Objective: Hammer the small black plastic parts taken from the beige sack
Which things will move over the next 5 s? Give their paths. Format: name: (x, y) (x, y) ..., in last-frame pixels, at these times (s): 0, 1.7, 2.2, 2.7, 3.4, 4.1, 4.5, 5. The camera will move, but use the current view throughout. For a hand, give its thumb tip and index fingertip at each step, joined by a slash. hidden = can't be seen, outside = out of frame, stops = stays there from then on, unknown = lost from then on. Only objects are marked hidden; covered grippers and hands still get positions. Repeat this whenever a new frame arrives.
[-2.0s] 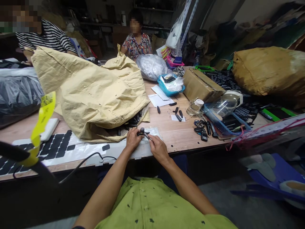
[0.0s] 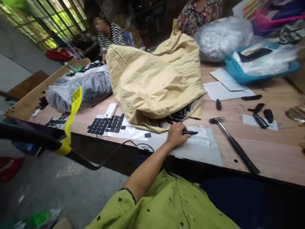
small hammer with black grip: (232, 141) (222, 133) (223, 133) (222, 133) (221, 133) (219, 132) (220, 131) (199, 138)
left hand: (188, 135)/(186, 132) (189, 177)/(198, 178) unknown

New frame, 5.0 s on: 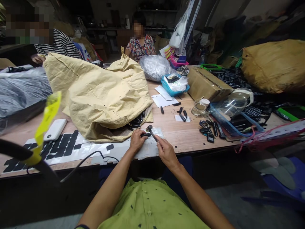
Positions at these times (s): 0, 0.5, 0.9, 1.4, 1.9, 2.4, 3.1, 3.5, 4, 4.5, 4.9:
small hammer with black grip: (157, 140) (156, 142) (167, 132) stops
small black plastic part: (145, 135) (144, 135) (145, 135) (152, 160) hidden hidden hidden hidden hidden hidden hidden
left hand: (146, 136)/(147, 134) (145, 136)/(146, 134) (145, 137)/(146, 135) (150, 160)/(152, 157) (149, 175)/(151, 170) (128, 123)/(124, 125) (158, 151)/(157, 155) (184, 141)/(183, 133) (128, 125)/(125, 130) (128, 128)/(125, 129) (136, 134)/(136, 133)
right hand: (158, 142)/(152, 135) (159, 145)/(153, 136) (167, 133)/(163, 127) (165, 132)/(163, 126) stops

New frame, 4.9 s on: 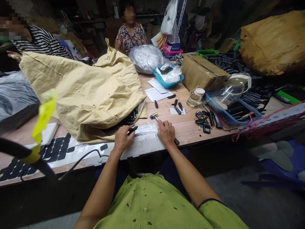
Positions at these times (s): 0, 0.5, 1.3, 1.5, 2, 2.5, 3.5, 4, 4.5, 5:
small hammer with black grip: (164, 127) (164, 128) (150, 138) (153, 138) (166, 128) (167, 128) (166, 129) (165, 129) (160, 128) (150, 137)
small black plastic part: (132, 130) (140, 132) (140, 132) (140, 132) (141, 132) (154, 171) hidden hidden hidden hidden
left hand: (132, 132)/(132, 130) (140, 132)/(140, 131) (141, 132)/(142, 131) (141, 133)/(142, 131) (140, 132)/(141, 131) (153, 171)/(154, 170) (120, 123)/(122, 120) (140, 132)/(141, 130) stops
right hand: (161, 127)/(158, 121) (162, 126)/(158, 120) (152, 140)/(146, 134) (154, 139)/(148, 133) (164, 126)/(160, 123) (163, 126)/(160, 122) (162, 126)/(159, 122) (162, 127)/(159, 122) (161, 130)/(156, 124) (152, 139)/(146, 133)

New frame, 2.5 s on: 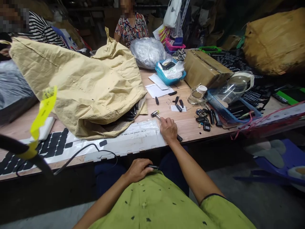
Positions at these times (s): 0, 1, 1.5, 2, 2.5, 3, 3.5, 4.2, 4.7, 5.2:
small hammer with black grip: (166, 125) (165, 125) (165, 126) (160, 125) (149, 134) (152, 134) (168, 123) (166, 123) stops
left hand: (151, 166)/(153, 166) (119, 119)/(121, 116) (140, 129)/(141, 127) (140, 130)/(140, 129) (141, 130)/(141, 129) (141, 130)/(141, 129) (142, 130)/(141, 128) (148, 161)/(148, 158) (153, 148)/(153, 150) (135, 106)/(133, 106)
right hand: (162, 123)/(160, 118) (162, 123)/(159, 119) (162, 124)/(159, 119) (160, 127)/(155, 120) (151, 136)/(145, 130) (154, 135)/(148, 129) (165, 121)/(162, 117) (162, 121)/(161, 117) stops

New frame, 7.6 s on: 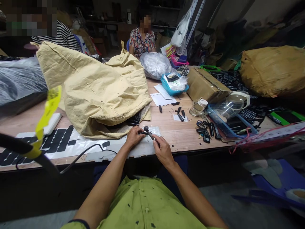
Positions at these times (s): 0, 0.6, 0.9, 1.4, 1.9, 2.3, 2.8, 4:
small hammer with black grip: (153, 139) (154, 139) (152, 141) (157, 138) (168, 132) stops
small black plastic part: (143, 133) (143, 133) (143, 133) (146, 133) (145, 133) (146, 139) hidden hidden
left hand: (144, 135)/(144, 133) (143, 134)/(144, 133) (143, 134)/(144, 134) (143, 134)/(144, 133) (141, 133)/(143, 133) (142, 139)/(144, 140) (142, 173)/(144, 167) (130, 127)/(131, 125)
right hand: (154, 141)/(149, 135) (155, 140)/(150, 134) (153, 142)/(148, 136) (157, 139)/(152, 133) (165, 130)/(163, 125) stops

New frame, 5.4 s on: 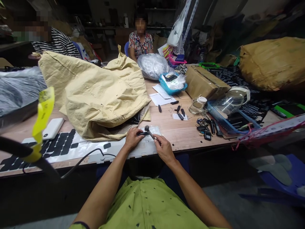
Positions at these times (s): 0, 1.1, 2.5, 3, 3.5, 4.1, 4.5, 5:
small hammer with black grip: (154, 139) (161, 131) (169, 132) (169, 132) (168, 133) (169, 133) (169, 132) (155, 139)
small black plastic part: (142, 134) (145, 134) (154, 173) hidden hidden hidden hidden hidden
small black plastic part: hidden hidden hidden hidden (136, 113) (143, 134) stops
left hand: (142, 135)/(143, 133) (142, 136)/(143, 133) (150, 170)/(151, 172) (148, 139)/(148, 139) (137, 114)/(135, 114) (142, 135)/(143, 133) stops
right hand: (155, 140)/(150, 135) (163, 133)/(158, 128) (166, 130)/(164, 125) (166, 130)/(164, 126) (165, 131)/(163, 126) (165, 131)/(164, 126) (167, 130)/(164, 125) (156, 140)/(151, 134)

